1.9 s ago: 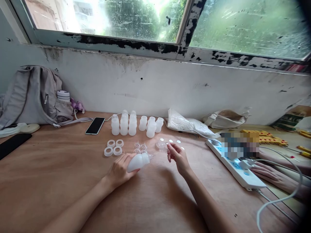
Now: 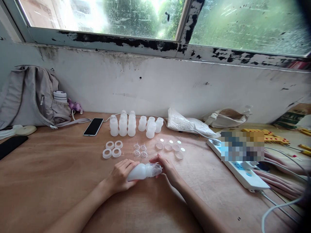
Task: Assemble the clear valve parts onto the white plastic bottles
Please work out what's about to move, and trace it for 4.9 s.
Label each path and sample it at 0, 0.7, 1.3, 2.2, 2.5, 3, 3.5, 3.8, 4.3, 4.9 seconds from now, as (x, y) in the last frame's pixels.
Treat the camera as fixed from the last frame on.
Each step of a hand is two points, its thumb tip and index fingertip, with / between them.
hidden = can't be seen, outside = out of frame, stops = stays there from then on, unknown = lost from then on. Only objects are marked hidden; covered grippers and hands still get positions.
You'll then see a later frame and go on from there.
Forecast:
white plastic bottle with collar and teat: (140, 172) (142, 183) (145, 168) (140, 129) stops
clear plastic cap: (156, 169) (156, 182) (158, 165) (141, 120) stops
white screw collar ring: (116, 153) (116, 153) (116, 153) (116, 153) (116, 153) (118, 153) (136, 164) (137, 167) (139, 167) (138, 165)
clear silicone teat valve: (144, 154) (144, 154) (144, 154) (144, 154) (144, 154) (144, 152) (144, 159) (139, 167) stops
left hand: (137, 178)/(140, 163) (137, 190)/(144, 173) (141, 175)/(143, 160) (121, 154)/(120, 146) (120, 153)/(118, 145) (120, 154)/(120, 146) (137, 169)/(137, 158) (138, 173)/(136, 164) (137, 172)/(138, 163) (138, 168)/(141, 163)
right hand: (157, 154)/(151, 164) (151, 164)/(150, 174) (160, 152)/(157, 158) (141, 121)/(139, 118) (140, 119)/(140, 116) (147, 152)/(146, 150) (148, 162)/(144, 158) (144, 170)/(137, 163) (142, 164)/(140, 163) (141, 167)/(140, 165)

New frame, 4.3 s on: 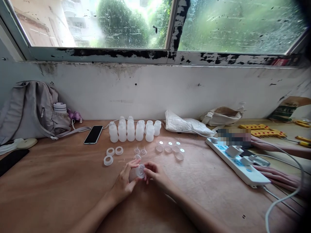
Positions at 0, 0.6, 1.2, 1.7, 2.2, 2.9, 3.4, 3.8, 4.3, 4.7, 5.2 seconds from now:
white screw collar ring: (140, 172) (139, 170) (139, 171) (138, 170) (139, 175) (139, 173) (136, 171) (135, 171) (134, 175) (133, 166) (132, 165)
clear silicone teat valve: (140, 171) (140, 172) (139, 172) (139, 171) (139, 177) (139, 174) (137, 172) (139, 170) (138, 174) (134, 166) (133, 165)
left hand: (139, 177)/(139, 167) (139, 173)/(142, 167) (136, 174)/(139, 170) (138, 172)/(138, 168) (138, 170)/(137, 174) (137, 174)/(138, 173) (132, 168)/(136, 164) (140, 175)/(137, 168) (137, 177)/(141, 170) (135, 169)/(137, 164) (134, 167)/(137, 163)
right hand: (142, 168)/(141, 168) (142, 172)/(141, 170) (142, 175)/(141, 171) (139, 171)/(138, 169) (139, 170)/(140, 174) (141, 174)/(141, 173) (140, 170)/(141, 170) (142, 168)/(143, 171) (140, 175)/(141, 177) (147, 163)/(145, 160) (147, 121)/(144, 119)

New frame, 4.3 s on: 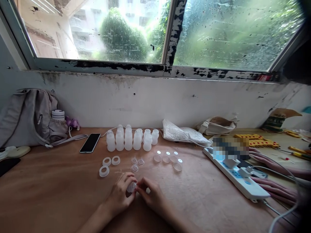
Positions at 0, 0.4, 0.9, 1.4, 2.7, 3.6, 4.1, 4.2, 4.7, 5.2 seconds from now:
white plastic bottle: (140, 133) (140, 133) (140, 133) (141, 127) (140, 177) (141, 184) (140, 182) (140, 182) (138, 185) (134, 203)
white screw collar ring: (131, 187) (130, 178) (129, 177) (130, 178) (129, 172) (130, 172) (129, 174) (129, 174) (127, 178) (120, 187)
clear silicone teat valve: (135, 186) (131, 178) (130, 177) (130, 178) (124, 171) (126, 170) (125, 172) (125, 172) (122, 176) (115, 182)
left hand: (133, 190)/(138, 182) (132, 181)/(134, 175) (131, 179)/(134, 174) (131, 181)/(135, 176) (127, 169)/(127, 168) (129, 174)/(131, 169) (130, 174)/(131, 171) (130, 175)/(131, 170) (127, 173)/(131, 166) (129, 181)/(127, 177)
right hand: (137, 187)/(138, 189) (144, 175)/(142, 171) (145, 130)/(142, 128) (146, 124)/(145, 125) (143, 184)/(140, 169) (142, 183)/(140, 182) (140, 189)/(139, 175) (140, 187)/(138, 181) (137, 193)/(136, 179) (134, 194)/(132, 206)

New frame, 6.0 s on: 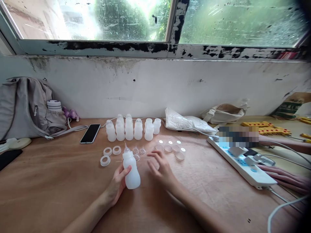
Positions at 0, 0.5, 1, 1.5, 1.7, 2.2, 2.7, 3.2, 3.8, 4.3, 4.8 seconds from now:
white plastic bottle: (131, 173) (127, 170) (132, 174) (132, 180) (132, 183) (131, 188) (133, 192) (132, 171) (143, 109) (138, 120) (138, 120)
clear plastic cap: (180, 155) (177, 155) (153, 163) (151, 173) (151, 177) (152, 183) (153, 187) (145, 164) (150, 104) (138, 114) (139, 113)
white screw collar ring: (128, 156) (128, 153) (143, 170) (145, 175) (146, 178) (147, 184) (149, 188) (142, 165) (148, 106) hidden hidden
clear silicone teat valve: (126, 149) (129, 146) (149, 167) (151, 173) (151, 177) (152, 183) (148, 172) (146, 163) hidden hidden hidden
left hand: (131, 166)/(134, 161) (128, 164)/(131, 159) (138, 178)/(135, 168) (139, 180)/(138, 171) (138, 179)/(139, 175) (137, 181)/(137, 183) (140, 186)/(138, 186) (136, 173)/(134, 165) (119, 160)/(122, 155) (114, 156)/(116, 150) (111, 159)/(113, 149)
right hand: (147, 162)/(143, 159) (173, 149)/(175, 151) (156, 152)/(158, 160) (154, 161)/(152, 168) (155, 166)/(150, 173) (155, 174)/(149, 180) (157, 178)/(150, 185) (149, 158)/(147, 157) (147, 105)/(148, 100) (136, 115)/(137, 113) (137, 112)/(138, 111)

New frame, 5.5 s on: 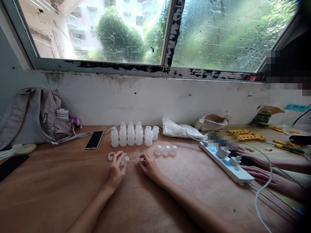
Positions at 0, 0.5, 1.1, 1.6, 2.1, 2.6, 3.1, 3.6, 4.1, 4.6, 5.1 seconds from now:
white screw collar ring: (123, 161) (139, 172) (139, 174) (140, 175) (142, 173) (142, 175) (141, 176) (142, 177) (140, 179) (142, 173) (142, 172)
clear silicone teat valve: (139, 159) (142, 172) (142, 174) (143, 174) (142, 173) (142, 176) (142, 177) (143, 178) (141, 180) (143, 175) (142, 173)
left hand: (127, 160)/(127, 154) (142, 177)/(141, 168) (141, 178)/(143, 169) (143, 179)/(141, 170) (141, 178)/(139, 169) (140, 178)/(141, 173) (140, 175)/(142, 174) (142, 174)/(142, 176) (141, 177)/(140, 179) (142, 175)/(142, 171) (141, 174)/(141, 172)
right hand: (141, 163)/(140, 159) (146, 177)/(140, 167) (149, 184)/(143, 168) (146, 173)/(145, 173) (144, 173)/(143, 170) (145, 176)/(143, 173) (144, 174)/(143, 173) (142, 173)/(143, 175) (141, 175)/(143, 179) (144, 175)/(142, 172) (142, 173)/(142, 171)

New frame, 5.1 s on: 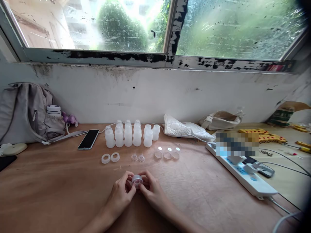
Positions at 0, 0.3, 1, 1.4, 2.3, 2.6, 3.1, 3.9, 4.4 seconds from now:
white screw collar ring: (137, 180) (136, 180) (136, 181) (136, 181) (136, 189) (136, 184) (133, 180) stops
clear silicone teat valve: (137, 182) (136, 183) (136, 183) (135, 179) (136, 190) (136, 186) (135, 175) (138, 179) (138, 180)
left hand: (136, 183)/(136, 180) (134, 185)/(136, 181) (133, 186)/(135, 181) (133, 184)/(134, 180) (136, 183)/(134, 187) (136, 183)/(136, 182) (131, 179)/(132, 176) (136, 182)/(137, 174) (136, 184)/(137, 175)
right hand: (137, 182)/(137, 179) (138, 184)/(137, 180) (139, 184)/(136, 180) (137, 183)/(136, 180) (136, 183)/(138, 188) (137, 183)/(138, 184) (139, 176)/(137, 167) (137, 181)/(138, 179) (138, 181)/(142, 182)

